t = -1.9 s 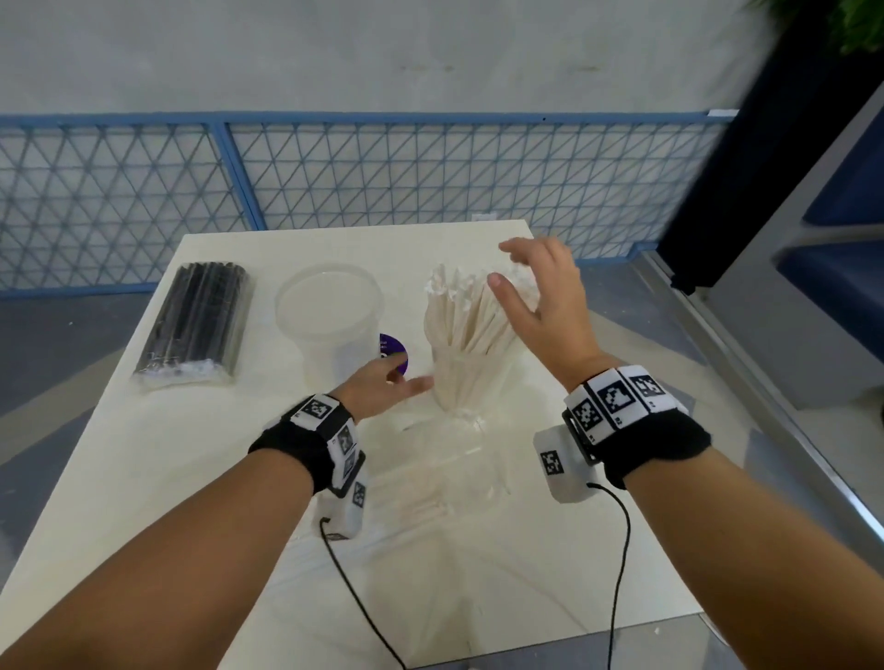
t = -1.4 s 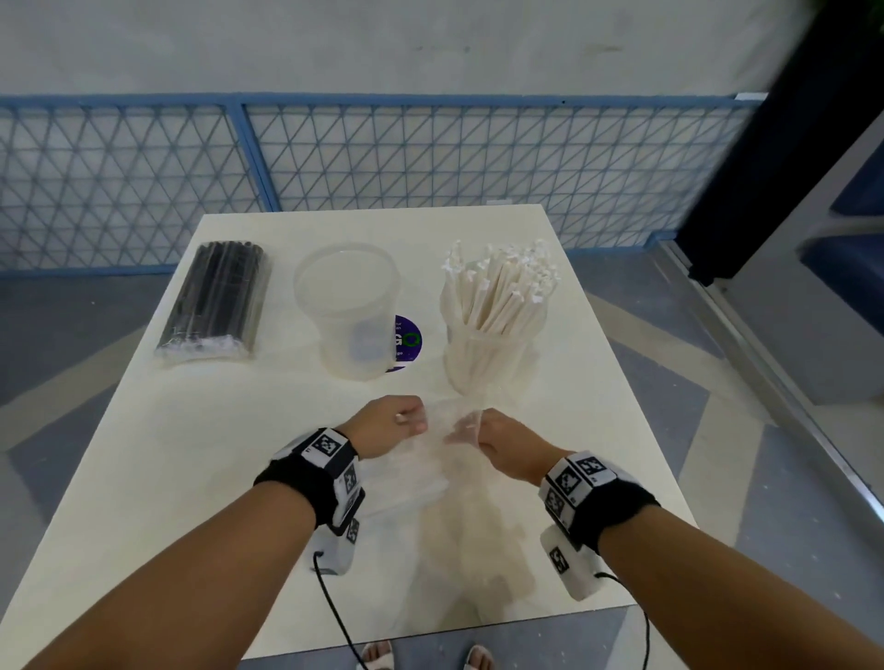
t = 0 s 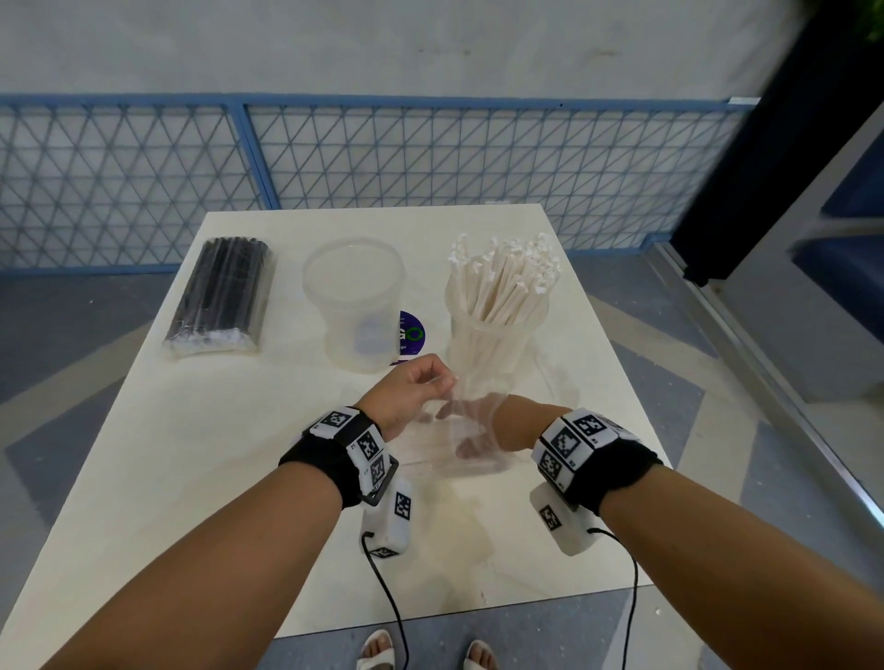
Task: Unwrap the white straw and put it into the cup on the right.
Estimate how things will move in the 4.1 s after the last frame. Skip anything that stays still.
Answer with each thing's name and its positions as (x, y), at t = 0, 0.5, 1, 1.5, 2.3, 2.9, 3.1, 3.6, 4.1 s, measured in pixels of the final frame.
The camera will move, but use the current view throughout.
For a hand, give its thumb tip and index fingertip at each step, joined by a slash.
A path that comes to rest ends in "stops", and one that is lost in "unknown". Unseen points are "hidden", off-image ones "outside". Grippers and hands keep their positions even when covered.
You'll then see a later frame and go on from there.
bundle of white straws: hidden (465, 396) (484, 376) (509, 360) (641, 292) (617, 237) (571, 235) (507, 284) hidden
left hand: (454, 378)/(446, 386) (451, 427)/(444, 394) (454, 434)/(463, 408) (467, 428)/(470, 399) (416, 420)/(415, 407) (459, 303)/(455, 295) (457, 307)/(451, 291) (459, 298)/(454, 288) (458, 299)/(451, 286)
right hand: (462, 453)/(445, 416) (472, 399)/(463, 396) (490, 341)/(504, 355) (502, 330)/(500, 337) (657, 235)/(656, 248) (653, 179)/(649, 193) (567, 189)/(569, 198) (497, 224)/(525, 178) (490, 244)/(544, 178)

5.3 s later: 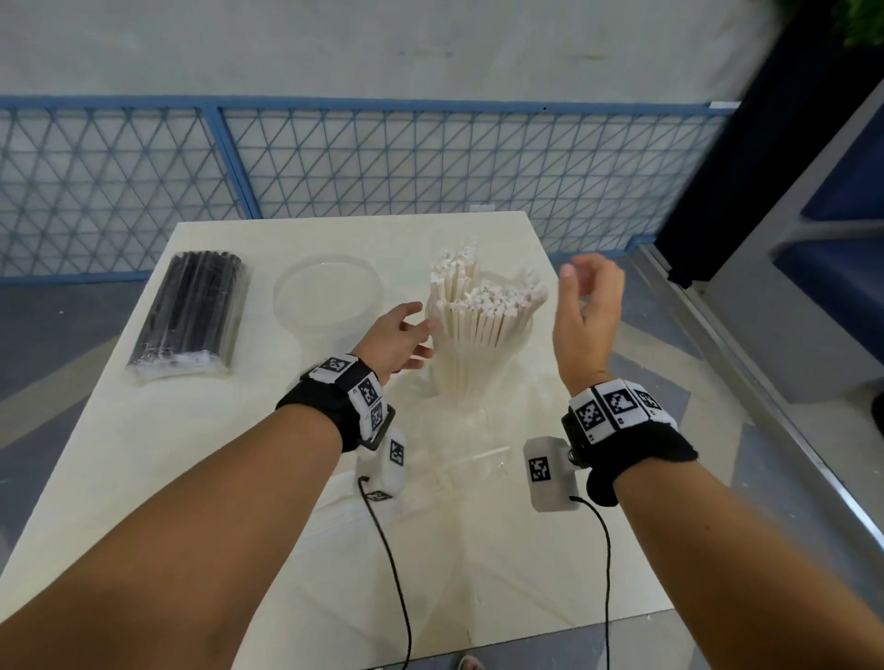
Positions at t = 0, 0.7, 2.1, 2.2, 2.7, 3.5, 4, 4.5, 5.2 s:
bundle of white straws: hidden hidden (436, 446) (441, 447) (454, 414) (568, 365) (585, 279) (519, 291) hidden
left hand: (434, 318)/(421, 307) (394, 454)/(388, 456) (444, 456)/(428, 429) (433, 491)/(430, 434) (413, 467)/(421, 453) (407, 502)/(409, 482) (429, 304)/(405, 281) (435, 333)/(419, 305) (430, 334)/(433, 309)
right hand: (568, 269)/(567, 265) (489, 461)/(480, 452) (447, 449)/(438, 455) (449, 442)/(433, 434) (484, 377)/(482, 375) (571, 312)/(574, 322) (615, 218)/(611, 234) (485, 282)/(519, 270) (421, 292)/(452, 240)

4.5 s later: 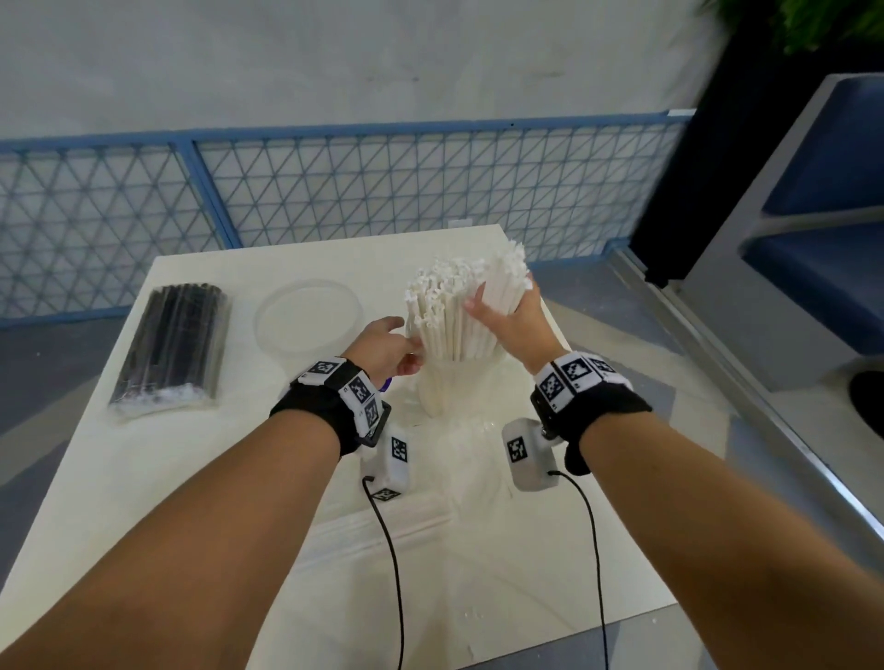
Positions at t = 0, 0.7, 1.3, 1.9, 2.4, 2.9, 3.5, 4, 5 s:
clear plastic bag: (421, 504) (421, 504) (421, 504) (421, 504) (419, 476) (436, 456) (437, 446) (446, 422) (444, 495)
bundle of white straws: (373, 536) (373, 536) (373, 536) (373, 536) (373, 536) (402, 506) (435, 471) (467, 429) (590, 320)
left hand: (416, 351)/(399, 324) (412, 352)/(414, 326) (420, 347)/(412, 329) (410, 409)/(389, 392) (418, 433)/(410, 437) (438, 413)/(429, 418) (417, 489)/(420, 434) (437, 472)/(434, 449) (454, 473)/(399, 388)
right hand: (460, 298)/(494, 284) (400, 311)/(427, 259) (442, 243)/(452, 212) (516, 306)/(518, 319) (457, 464)/(444, 473) (456, 479)/(455, 447) (469, 455)/(471, 454) (494, 387)/(492, 385) (570, 250)/(571, 268)

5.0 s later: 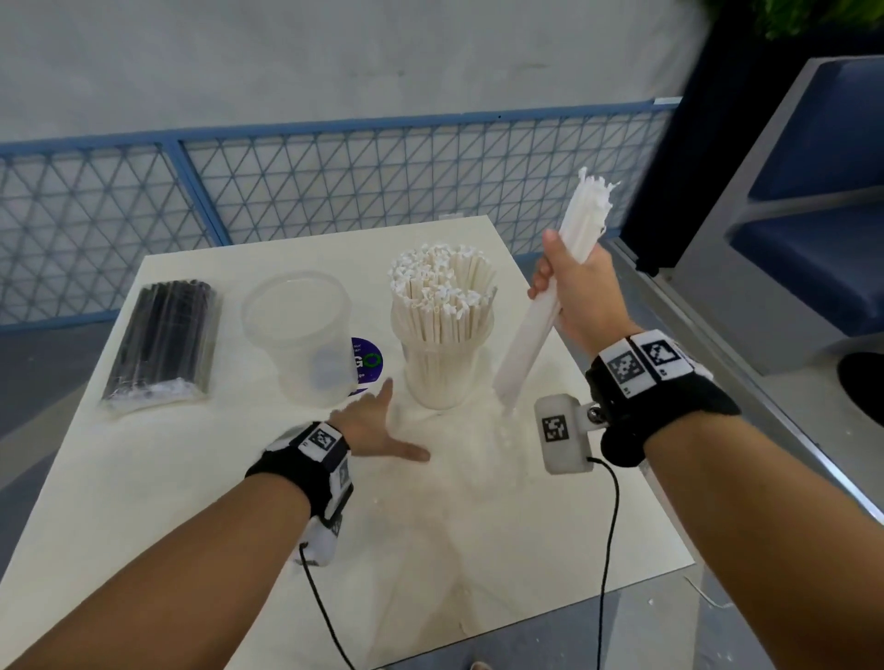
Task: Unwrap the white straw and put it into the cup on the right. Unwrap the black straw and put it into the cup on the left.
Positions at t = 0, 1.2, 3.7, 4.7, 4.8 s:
bundle of white straws: (555, 290) (469, 303) hidden hidden hidden
left hand: (440, 454)/(388, 376) (423, 356)/(400, 327) unknown
right hand: (546, 231)/(548, 249) (439, 245)/(426, 233) unknown

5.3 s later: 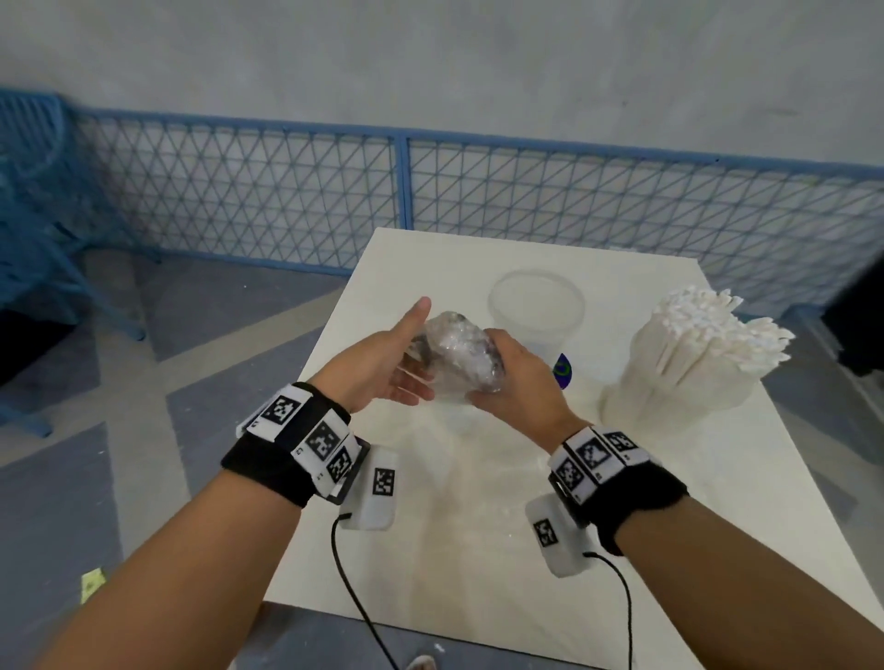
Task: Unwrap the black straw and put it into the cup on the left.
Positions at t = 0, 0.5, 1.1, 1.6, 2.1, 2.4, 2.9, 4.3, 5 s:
plastic pack of black straws: (453, 356) (491, 403) (502, 418) (508, 430) (498, 429) (498, 432) (500, 445) (487, 458) (486, 457)
left hand: (429, 301)/(441, 350) (516, 407)/(514, 362) (525, 399)/(517, 369) (524, 419)/(514, 380) (509, 430)/(500, 382) (506, 436)/(512, 392) (504, 446)/(522, 416) (502, 479)/(515, 416) (493, 471)/(503, 428)
right hand: (465, 396)/(477, 340) (547, 415)/(545, 359) (565, 430)/(557, 370) (633, 369)/(623, 375) (622, 374)/(596, 370) (597, 373)/(579, 371) (560, 399)/(558, 383) (540, 404)/(547, 398) (528, 439)/(523, 399)

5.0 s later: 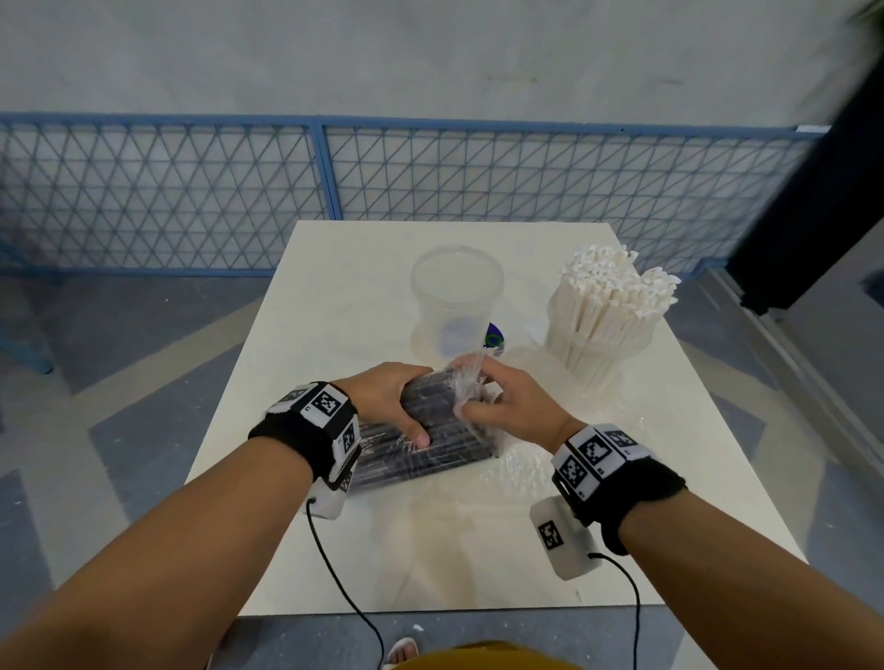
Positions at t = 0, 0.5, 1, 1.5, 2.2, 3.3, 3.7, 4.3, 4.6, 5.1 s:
plastic pack of black straws: (418, 432) (416, 433) (420, 432) (425, 428) (432, 419) (435, 420) (448, 422) (427, 409) (420, 412) (422, 404)
bundle of black straws: hidden hidden hidden hidden hidden hidden (486, 367) (475, 356) (490, 350) (497, 330)
left hand: (428, 445)/(436, 403) (420, 451)/(436, 405) (426, 445)/(441, 400) (429, 440)/(443, 397) (422, 429)/(437, 392) (443, 419)/(454, 390) (423, 443)/(435, 405) (430, 421)/(440, 347) (433, 420)/(430, 382) (429, 403)/(441, 372)
right hand: (455, 408)/(445, 370) (463, 404)/(442, 372) (460, 389)/(448, 382) (477, 391)/(456, 378) (486, 382)/(480, 371) (507, 362)/(503, 345) (514, 350)/(515, 340) (503, 338)/(504, 329) (518, 330)/(522, 318) (491, 326)/(505, 292)

